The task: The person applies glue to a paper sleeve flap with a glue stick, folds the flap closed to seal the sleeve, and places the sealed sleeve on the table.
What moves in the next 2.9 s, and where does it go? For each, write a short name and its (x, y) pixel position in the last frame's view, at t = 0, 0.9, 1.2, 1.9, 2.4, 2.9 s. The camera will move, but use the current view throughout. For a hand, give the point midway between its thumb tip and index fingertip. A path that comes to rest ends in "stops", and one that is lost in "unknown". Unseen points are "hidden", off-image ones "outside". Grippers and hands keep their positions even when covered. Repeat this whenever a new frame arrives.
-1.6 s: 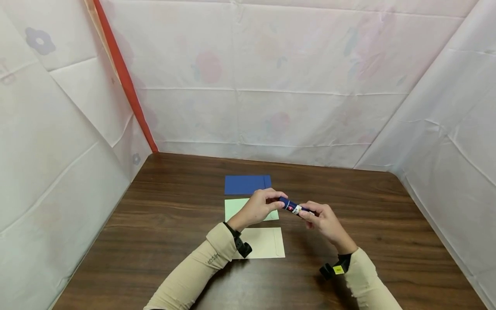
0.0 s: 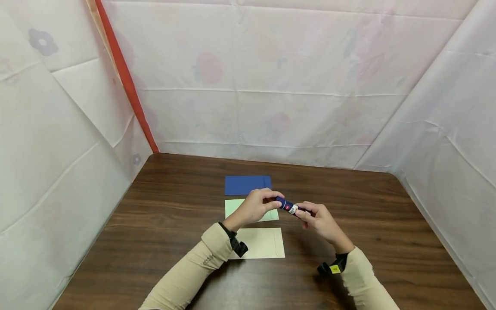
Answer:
blue and white glue stick: (296, 210) (297, 208) (298, 210) (296, 214) (296, 216) (298, 224)

